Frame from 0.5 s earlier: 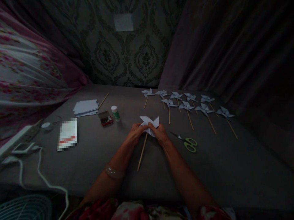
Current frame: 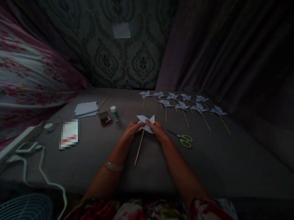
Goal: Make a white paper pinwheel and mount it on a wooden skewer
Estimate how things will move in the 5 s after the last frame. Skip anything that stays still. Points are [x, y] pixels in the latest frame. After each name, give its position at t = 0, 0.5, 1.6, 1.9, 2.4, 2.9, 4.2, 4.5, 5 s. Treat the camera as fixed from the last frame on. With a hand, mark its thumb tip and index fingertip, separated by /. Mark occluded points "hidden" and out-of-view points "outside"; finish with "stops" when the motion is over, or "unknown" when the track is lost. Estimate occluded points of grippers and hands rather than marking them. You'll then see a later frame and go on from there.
left hand: [145, 124]/[145, 125] [147, 126]/[145, 126] [145, 129]/[141, 123] [145, 130]/[142, 124] [146, 130]/[143, 124] [147, 131]/[144, 124] [147, 132]/[145, 125] [145, 128]/[142, 123] [141, 128]/[142, 126]
right hand: [145, 119]/[146, 124] [153, 116]/[153, 123] [152, 127]/[148, 123] [152, 127]/[147, 123] [152, 126]/[147, 123] [154, 129]/[150, 125] [149, 126]/[147, 125] [150, 126]/[148, 123] [148, 126]/[145, 124]

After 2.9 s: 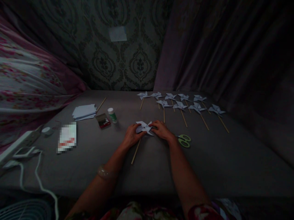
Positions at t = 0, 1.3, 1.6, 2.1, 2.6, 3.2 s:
left hand: [145, 132]/[142, 125] [145, 133]/[143, 126] [143, 129]/[140, 124] [139, 129]/[140, 127] [138, 129]/[136, 126] [140, 143]/[139, 145]
right hand: [152, 130]/[148, 126] [147, 127]/[146, 126] [148, 127]/[146, 124] [146, 127]/[143, 126] [149, 126]/[145, 124] [153, 121]/[150, 119]

